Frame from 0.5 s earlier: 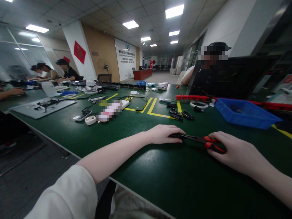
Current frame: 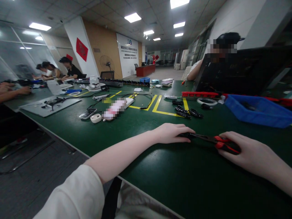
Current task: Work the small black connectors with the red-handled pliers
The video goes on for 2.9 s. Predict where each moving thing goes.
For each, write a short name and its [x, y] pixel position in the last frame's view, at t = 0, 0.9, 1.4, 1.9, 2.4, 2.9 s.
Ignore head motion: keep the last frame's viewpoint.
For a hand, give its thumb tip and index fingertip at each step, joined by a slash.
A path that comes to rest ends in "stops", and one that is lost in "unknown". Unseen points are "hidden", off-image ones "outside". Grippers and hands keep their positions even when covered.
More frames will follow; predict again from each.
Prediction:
red-handled pliers: [217, 142] [217, 147] [224, 152] [213, 150] [221, 149] [219, 145]
left hand: [191, 142]/[196, 134] [192, 136]/[196, 128] [192, 144]/[198, 133] [190, 148]/[198, 132] [185, 146]/[198, 133] [189, 142]/[196, 128]
right hand: [219, 149]/[219, 141] [218, 154]/[216, 145] [225, 157]/[222, 146] [217, 156]/[214, 146] [229, 152]/[220, 140] [230, 148]/[220, 137]

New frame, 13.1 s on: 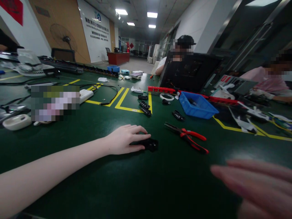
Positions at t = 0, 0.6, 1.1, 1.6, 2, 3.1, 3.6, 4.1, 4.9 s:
red-handled pliers: [184, 133] [184, 133] [184, 133] [183, 131] [183, 131] [167, 131] stops
small black connector: [147, 144] [145, 141] [139, 141] [140, 142] [140, 141] [139, 144] [138, 146] [140, 148] [134, 136]
left hand: [143, 147]/[150, 137] [143, 145]/[149, 136] [140, 139]/[139, 139] [140, 141]/[142, 140] [140, 141]/[146, 139] [135, 143]/[142, 139] [133, 141]/[141, 143] [139, 154]/[147, 149] [137, 142]/[141, 136]

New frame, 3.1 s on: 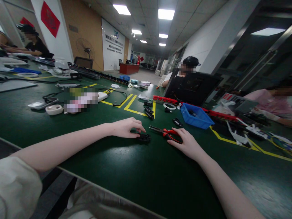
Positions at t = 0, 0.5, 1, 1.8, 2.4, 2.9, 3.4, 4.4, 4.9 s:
small black connector: [143, 137] [142, 139] [143, 141] [139, 131] [139, 131] [139, 130] [139, 132] [141, 131] [142, 130]
left hand: [139, 136]/[145, 134] [138, 135]/[144, 137] [142, 145]/[148, 142] [141, 137]/[144, 132] [141, 136]/[144, 131] [141, 136]/[145, 130] [141, 136]/[146, 132] [141, 134]/[148, 131] [142, 133]/[149, 129]
right hand: [169, 140]/[171, 129] [168, 139]/[170, 131] [168, 138]/[171, 132] [167, 140]/[170, 130] [165, 142]/[168, 132] [166, 142]/[169, 132] [165, 143]/[168, 135] [166, 142]/[167, 136] [166, 143]/[165, 132]

